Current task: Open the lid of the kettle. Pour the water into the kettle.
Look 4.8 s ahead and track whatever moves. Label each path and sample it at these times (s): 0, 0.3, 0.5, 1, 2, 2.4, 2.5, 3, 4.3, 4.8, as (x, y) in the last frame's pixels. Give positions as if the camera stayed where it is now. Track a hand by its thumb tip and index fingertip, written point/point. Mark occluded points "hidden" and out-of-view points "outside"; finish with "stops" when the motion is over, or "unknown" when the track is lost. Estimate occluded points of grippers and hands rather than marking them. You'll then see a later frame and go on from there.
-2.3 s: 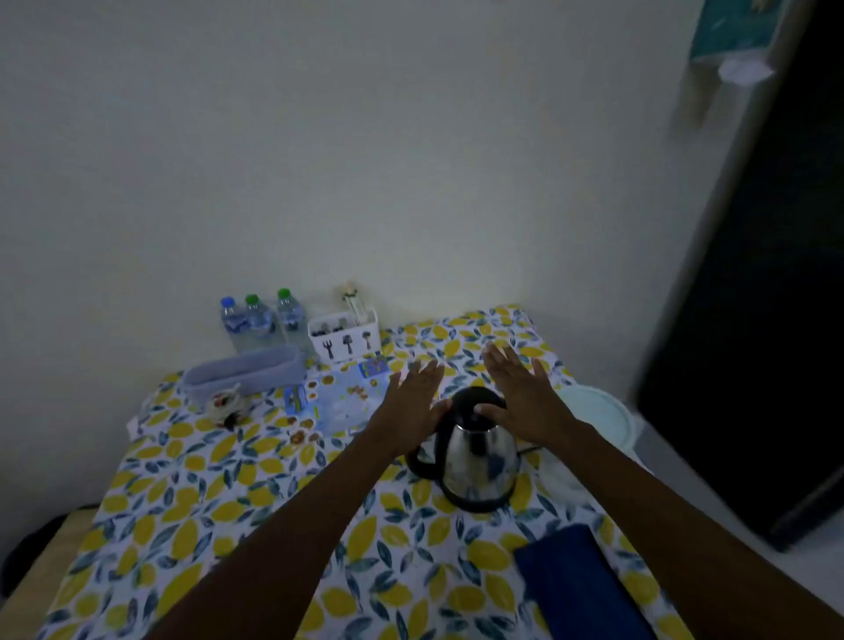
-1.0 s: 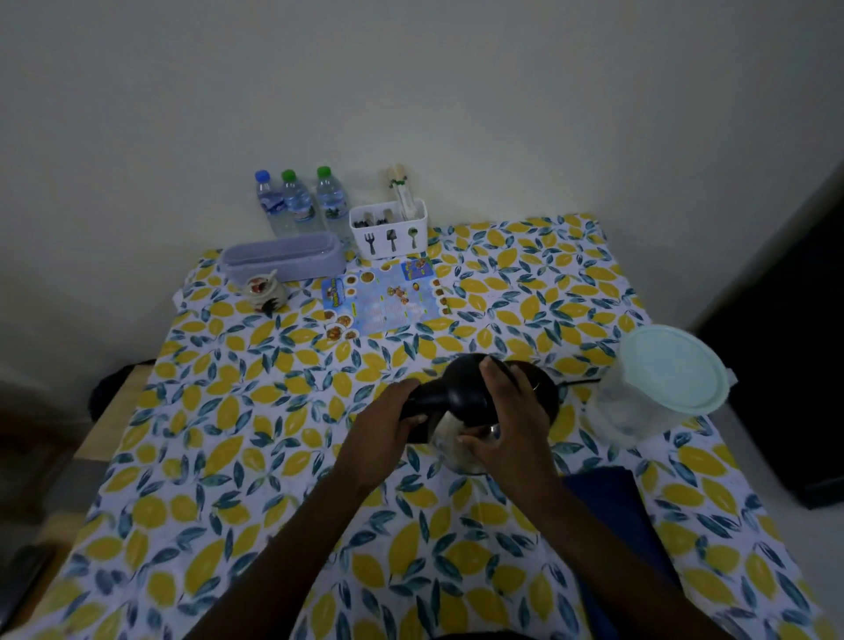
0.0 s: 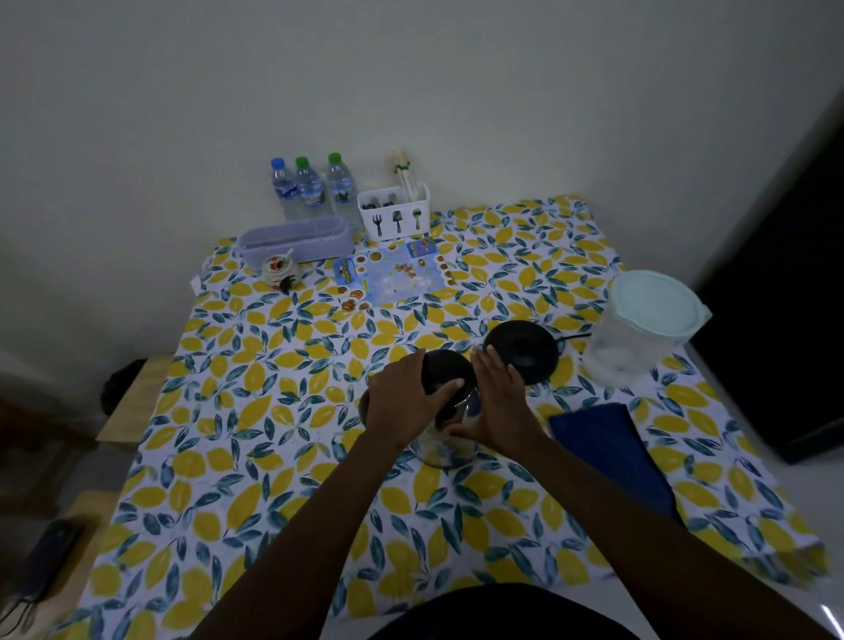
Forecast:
clear plastic pitcher with mint lid: (641, 327) (641, 327) (641, 327) (641, 327) (641, 327) (636, 324) (634, 325) (629, 325) (530, 322) (525, 325)
left hand: (456, 379)/(422, 351) (451, 375)/(426, 354) (422, 359)/(419, 340) (343, 369)/(348, 354) (659, 313)/(646, 283) (676, 348)/(665, 291) (673, 345)/(665, 291) (676, 343)/(662, 291) (552, 347)/(493, 289) (543, 347)/(480, 298)
right hand: (439, 427)/(474, 357) (440, 430)/(474, 360) (442, 431)/(475, 360) (441, 432)/(474, 355) (715, 313)/(724, 299) (685, 304)/(673, 326) (679, 300)/(672, 330) (670, 298)/(674, 321) (509, 270)/(547, 276) (497, 277)/(535, 279)

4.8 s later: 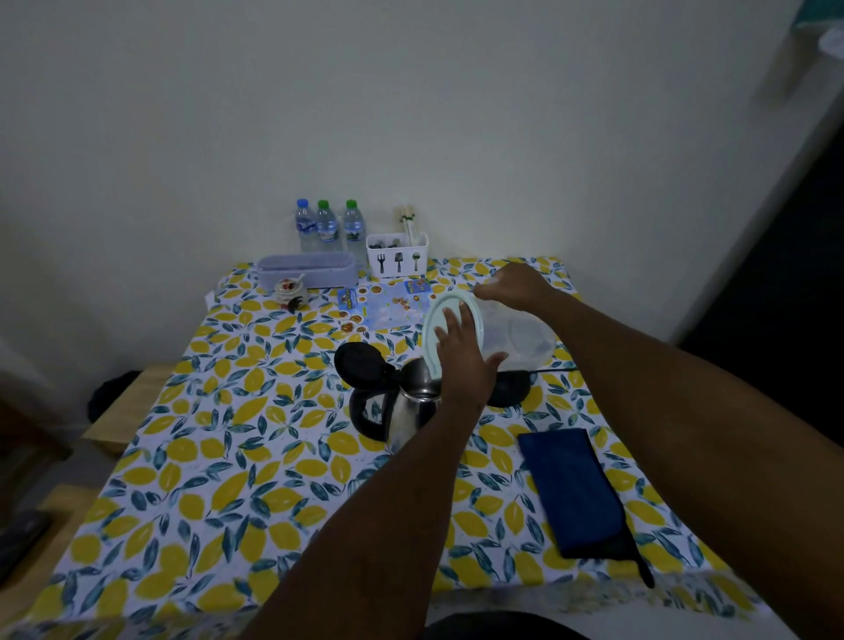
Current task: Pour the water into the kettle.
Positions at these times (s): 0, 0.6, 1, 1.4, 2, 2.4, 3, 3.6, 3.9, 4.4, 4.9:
clear plastic pitcher with mint lid: (496, 335) (498, 332) (498, 330) (500, 332) (501, 333) (503, 336) (515, 360) (576, 356) (581, 356) (588, 357) (591, 358)
left hand: (508, 350)/(461, 308) (508, 344)/(459, 306) (514, 336)/(461, 307) (511, 346)/(461, 309) (512, 346)/(460, 311) (511, 356)/(464, 309) (533, 379)/(525, 321) (597, 373)/(608, 330) (606, 368)/(604, 332) (609, 369)/(604, 336) (528, 372)/(527, 344)
right hand: (475, 294)/(504, 296) (472, 288)/(504, 290) (473, 289)/(504, 289) (471, 290)/(504, 292) (472, 292)/(504, 294) (481, 293)/(512, 299) (538, 314)/(553, 333) (620, 329)/(618, 340) (622, 336)/(615, 342) (638, 344)/(635, 339) (539, 397)/(565, 357)

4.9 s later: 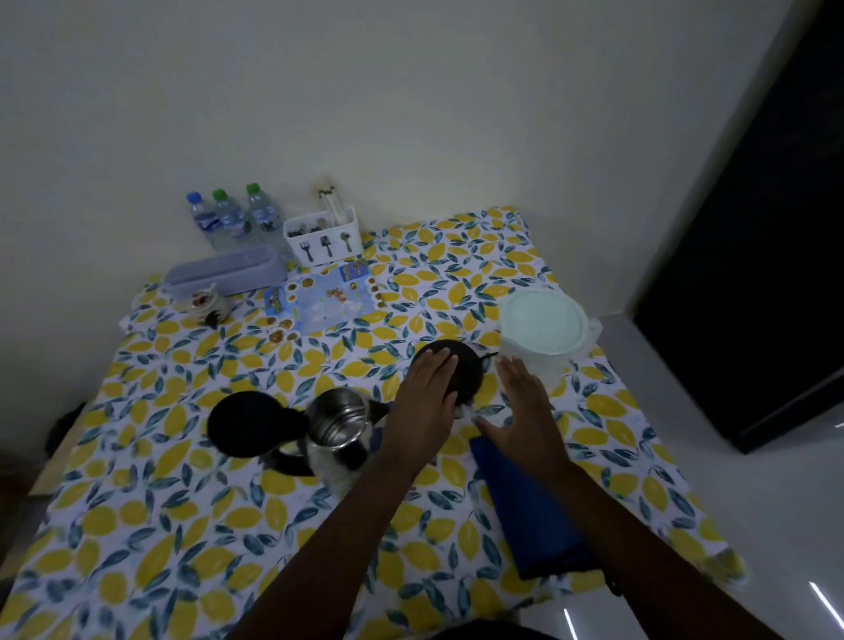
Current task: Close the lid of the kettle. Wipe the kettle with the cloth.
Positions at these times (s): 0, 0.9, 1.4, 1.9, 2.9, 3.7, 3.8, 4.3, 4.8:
dark blue cloth: (530, 512) (530, 512) (530, 512) (530, 512) (523, 475) (341, 428) (337, 428) (360, 422) (379, 422)
left hand: (454, 391)/(451, 355) (303, 428)/(280, 378) (345, 435)/(351, 404) (383, 471)/(395, 429) (456, 485)/(458, 456) (312, 439)/(297, 416) (310, 438)/(298, 419) (328, 428)/(316, 402) (340, 429)/(323, 388)
right hand: (472, 416)/(500, 361) (356, 468)/(382, 400) (355, 462)/(383, 397) (413, 478)/(434, 424) (516, 465)/(510, 432) (321, 399)/(329, 373) (320, 394)/(335, 372) (372, 400)/(380, 384) (399, 386)/(382, 392)

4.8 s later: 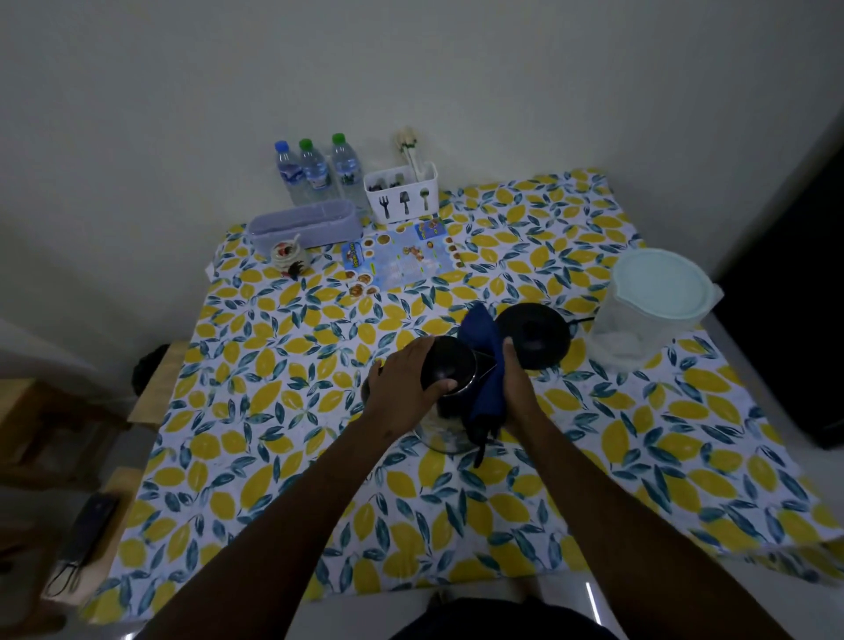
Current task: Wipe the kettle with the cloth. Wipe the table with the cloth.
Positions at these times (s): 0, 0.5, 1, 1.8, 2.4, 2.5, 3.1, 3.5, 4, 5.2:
steel electric kettle with black lid and handle: (448, 393) (448, 392) (447, 391) (447, 397) (446, 393) (447, 394) (435, 352) (437, 345) stops
dark blue cloth: (487, 373) (477, 398) (458, 435) (516, 414) (530, 444) (529, 451) (529, 451) (529, 451) (523, 442) (436, 448)
left hand: (451, 377)/(430, 336) (452, 376)/(428, 335) (449, 379)/(428, 336) (398, 387)/(390, 374) (389, 389)/(384, 378) (388, 388)/(384, 379) (379, 345)/(377, 337) (383, 338)/(382, 329) (415, 452)/(401, 419) (416, 525)/(370, 469)
right hand: (504, 341)/(482, 347) (484, 378)/(499, 362) (442, 430)/(492, 413) (514, 439)/(532, 399) (478, 450)/(515, 407) (463, 435)/(503, 386) (440, 378)/(468, 327) (442, 372)/(473, 321) (497, 457)/(510, 417) (430, 462)/(417, 433)

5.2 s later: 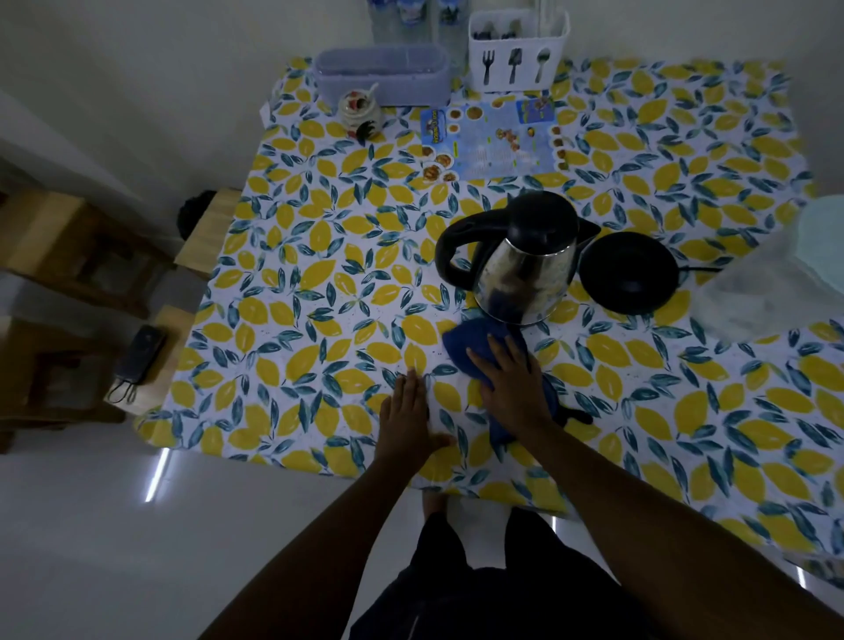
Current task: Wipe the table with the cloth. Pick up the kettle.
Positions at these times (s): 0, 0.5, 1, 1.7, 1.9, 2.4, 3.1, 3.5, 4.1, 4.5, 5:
steel electric kettle with black lid and handle: (526, 259) (526, 259) (526, 259) (526, 259) (526, 259) (526, 259) (526, 259) (526, 259) (519, 262) (525, 262) (652, 201)
dark blue cloth: (501, 376) (591, 374) (599, 362) (568, 390) (506, 411) (533, 444) (727, 448) (743, 415) stops
left hand: (456, 438)/(418, 374) (490, 444)/(468, 366) (488, 447)/(468, 368) (473, 443)/(450, 377) (450, 450)/(422, 389) (468, 447)/(455, 396) (592, 437)/(585, 383) (575, 383)/(565, 339) (467, 256)/(463, 218) (476, 243)/(479, 235) (607, 170)/(602, 169)
right hand: (481, 382)/(473, 350) (566, 373)/(568, 340) (566, 361)/(573, 330) (535, 393)/(534, 360) (483, 424)/(472, 389) (521, 452)/(507, 421) (657, 434)/(673, 404) (611, 372)/(636, 329) (507, 277)/(553, 202) (518, 265)/(560, 198) (653, 202)/(718, 120)

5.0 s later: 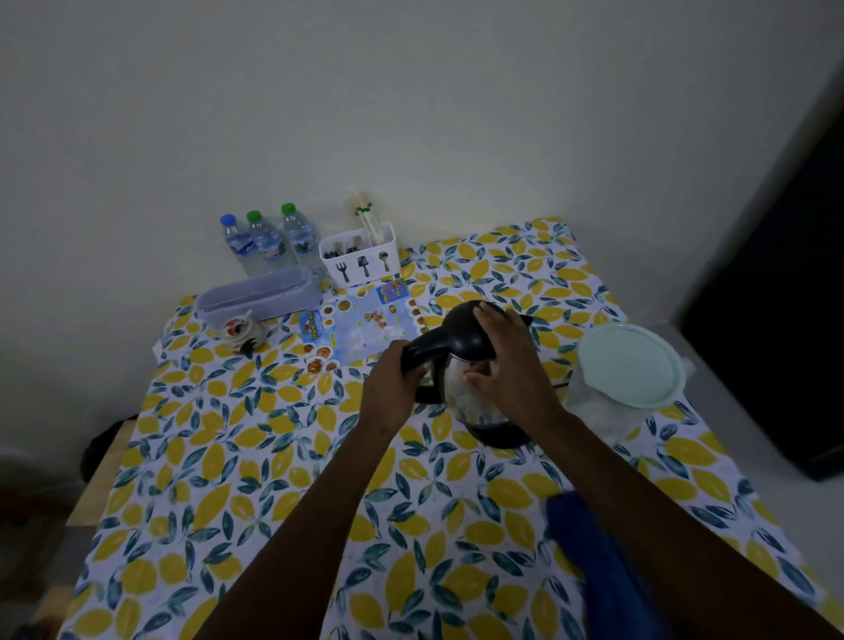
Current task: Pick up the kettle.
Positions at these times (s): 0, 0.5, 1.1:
steel electric kettle with black lid and handle: (473, 366) (498, 384) (497, 387)
left hand: (421, 360)/(419, 358) (452, 375)/(449, 368) (440, 387)/(424, 353)
right hand: (463, 376)/(479, 310) (492, 389)/(508, 329) (489, 382)/(512, 323)

